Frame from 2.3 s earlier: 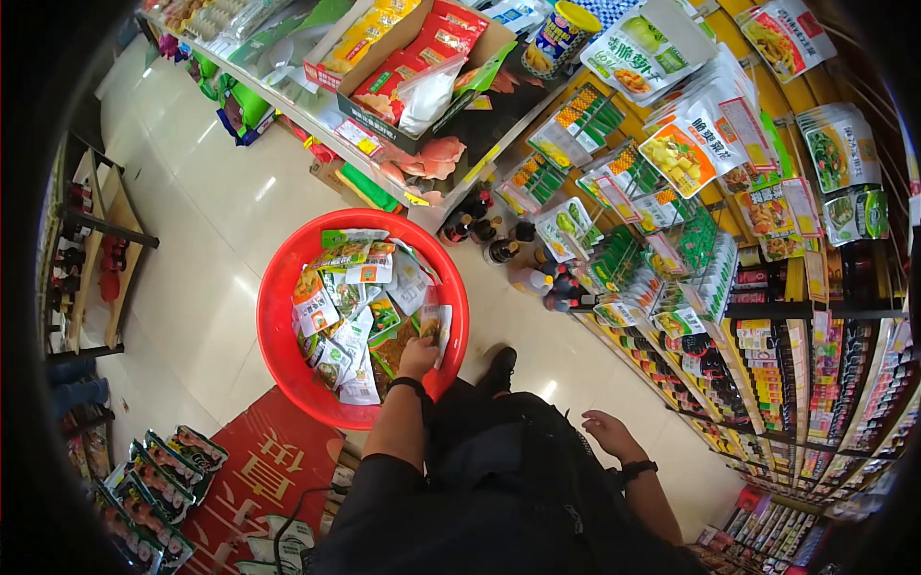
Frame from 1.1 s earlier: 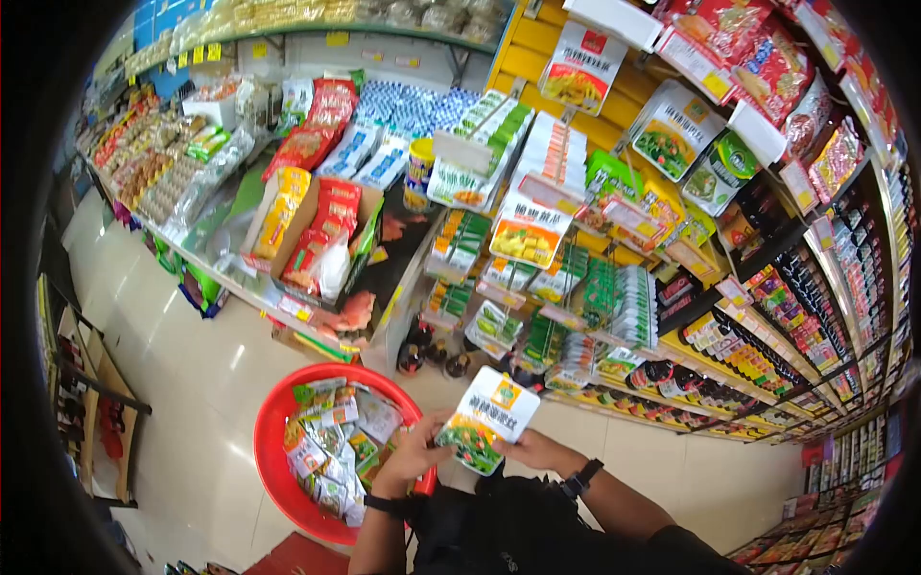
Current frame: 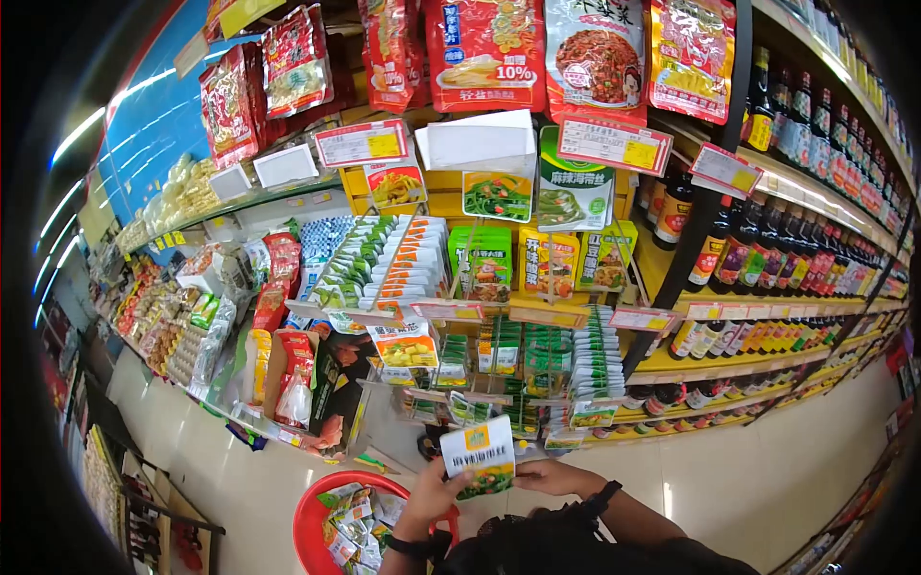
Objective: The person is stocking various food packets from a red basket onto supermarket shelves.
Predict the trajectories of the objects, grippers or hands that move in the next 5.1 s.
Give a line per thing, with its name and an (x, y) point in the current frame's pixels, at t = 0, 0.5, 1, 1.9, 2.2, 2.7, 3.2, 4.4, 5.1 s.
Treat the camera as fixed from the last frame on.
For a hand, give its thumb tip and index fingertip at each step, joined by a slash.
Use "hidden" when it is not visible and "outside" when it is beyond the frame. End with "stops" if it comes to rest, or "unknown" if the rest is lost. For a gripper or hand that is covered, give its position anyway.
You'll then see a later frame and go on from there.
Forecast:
white and yellow spicy kelp packet: (479, 457) (514, 366) (513, 367) (493, 389) (486, 396) (495, 405) (442, 392) (415, 351) (392, 362)
left hand: (472, 473)/(472, 462) (507, 385)/(502, 367) (507, 387)/(497, 368) (488, 406)/(480, 389) (479, 411)/(473, 396) (484, 423)/(482, 411) (429, 406)/(431, 396) (400, 359)/(406, 345) (374, 362)/(380, 348)
right hand: (515, 485)/(508, 478) (575, 455)/(564, 451) (588, 456)/(577, 454) (598, 475)/(589, 470) (592, 477)/(582, 471) (576, 473)/(565, 469) (550, 459)/(544, 455) (530, 421)/(531, 418) (525, 417)/(528, 416)

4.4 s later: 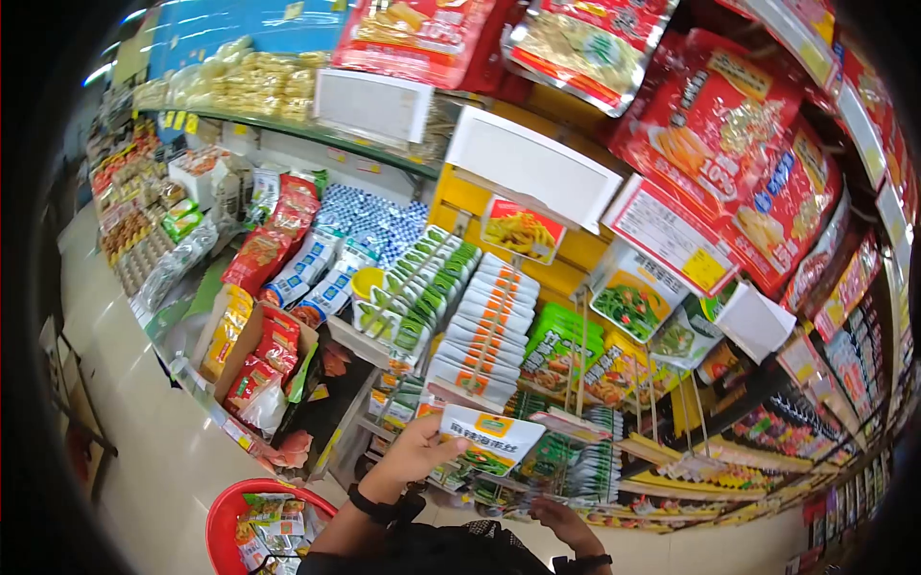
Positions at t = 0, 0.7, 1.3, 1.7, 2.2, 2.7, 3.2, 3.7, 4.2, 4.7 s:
white and yellow spicy kelp packet: (486, 440) (458, 449) (481, 441) (488, 449) (498, 473) (492, 470) (465, 473) (464, 441) (516, 371) (569, 384)
left hand: (464, 444)/(473, 428) (439, 445)/(446, 427) (476, 438)/(482, 422) (480, 445)/(486, 429) (487, 467)/(494, 456) (474, 460)/(479, 453) (445, 463)/(450, 453) (435, 429)/(439, 408) (489, 368)/(485, 339) (559, 372)/(601, 330)
right hand: (537, 511)/(532, 506) (527, 503)/(522, 498) (528, 515)/(520, 507) (544, 508)/(538, 491) (551, 510)/(543, 488) (547, 508)/(540, 484) (532, 515)/(525, 492) (537, 519)/(530, 497) (545, 526)/(538, 504) (546, 526)/(538, 503)

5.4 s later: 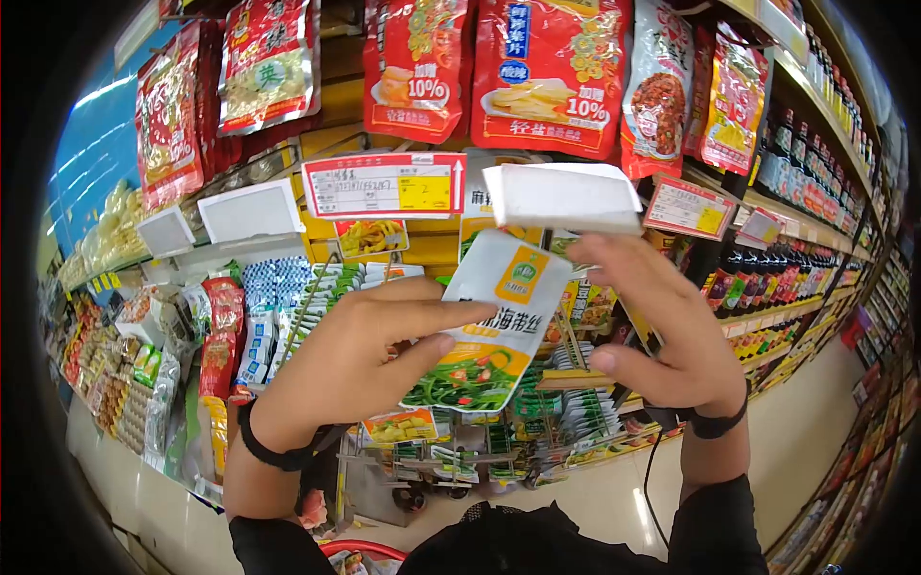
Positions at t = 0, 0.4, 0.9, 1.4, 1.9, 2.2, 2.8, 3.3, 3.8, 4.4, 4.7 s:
white and yellow spicy kelp packet: (489, 323) (541, 295) (548, 286) (546, 298) (494, 231) (502, 221) stops
left hand: (439, 346)/(485, 310) (480, 325)/(522, 278) (490, 311)/(517, 255) (477, 300)/(501, 241) (398, 396)/(401, 334) (299, 516)/(302, 481) outside outside outside outside outside
right hand: (604, 359)/(584, 244) (623, 321)/(619, 203) (617, 335)/(611, 232) (578, 343)/(549, 262) (488, 260)/(469, 207) (515, 340)/(493, 305) (653, 468)/(633, 434) (646, 566)/(645, 565) (643, 558)/(637, 554) outside outside

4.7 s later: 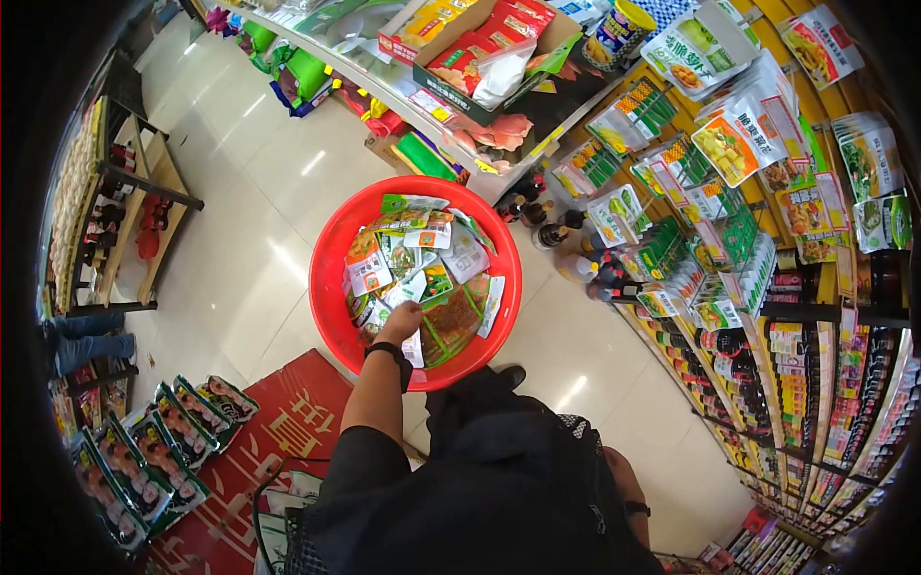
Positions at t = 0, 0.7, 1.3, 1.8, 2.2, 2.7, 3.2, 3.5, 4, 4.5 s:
white and red baby cabbage packet: hidden hidden hidden hidden (407, 299) (428, 305) (426, 313) (441, 281) (435, 284) (425, 292)
white and orange pickled vegetable packet: (367, 263) (367, 263) (367, 263) (383, 266) (444, 290) (463, 306) stops
left hand: (418, 313)/(418, 310) (420, 278)/(398, 251) (433, 230)/(429, 225) (416, 300)/(396, 266) (456, 335)/(458, 305) (458, 333)/(463, 312) (409, 308)/(394, 291) (437, 298)/(429, 295) (422, 298)/(421, 296) (410, 297)/(414, 290)
right hand: (599, 458)/(598, 449) (587, 457)/(587, 451) (589, 454)/(592, 445) (584, 461)/(583, 453) (590, 432)/(586, 426) (596, 446)/(594, 438) (588, 462)/(584, 456) (584, 457)/(582, 447) (579, 460)/(579, 450) (573, 455)/(567, 453)

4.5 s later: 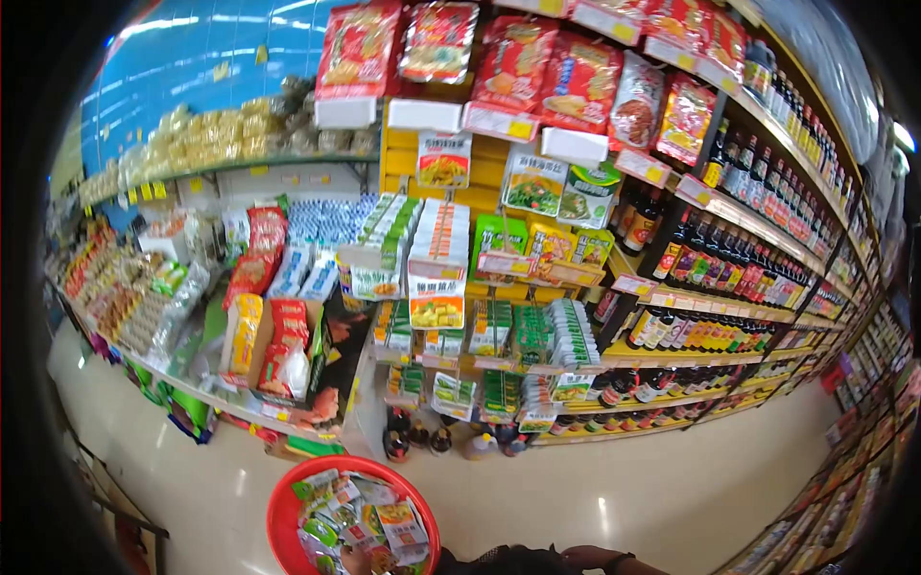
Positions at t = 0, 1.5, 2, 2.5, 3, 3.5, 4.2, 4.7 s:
white and red baby cabbage packet: (361, 535) hidden hidden hidden (432, 178) (432, 178) hidden hidden

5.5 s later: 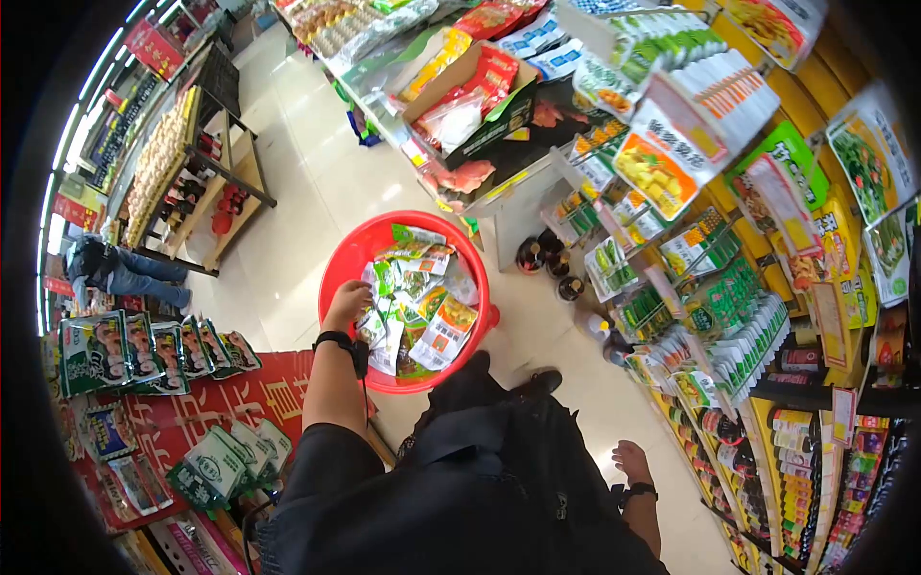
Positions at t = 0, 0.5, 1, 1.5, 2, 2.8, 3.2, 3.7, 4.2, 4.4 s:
white and orange pickled vegetable packet: (443, 333) (443, 333) (458, 331) (462, 341) stops
green-edged clear packet of brown pickles: hidden hidden (405, 336) (413, 337) (415, 343) (432, 338) (417, 344) stops
green and white snack packet: hidden (383, 276) (383, 276) (383, 276) (383, 276) (383, 276) (383, 276) (383, 276) (400, 290) (406, 290)
left hand: (366, 288)/(370, 285) (414, 327)/(407, 322) (452, 315)/(453, 298) (414, 343)/(419, 337) (411, 309)/(401, 294) (399, 361)/(401, 358) (382, 296)/(384, 288) (382, 265)/(380, 261) (392, 272)/(391, 265) (402, 291)/(402, 289)
right hand: (618, 445)/(616, 442) (564, 472)/(568, 465) (539, 467)/(541, 460) (550, 459)/(550, 453) (552, 484)/(549, 478) (549, 462)/(548, 457) (534, 461)/(540, 454) (539, 460)/(544, 460) (542, 445)/(545, 444) (541, 443)/(544, 441)

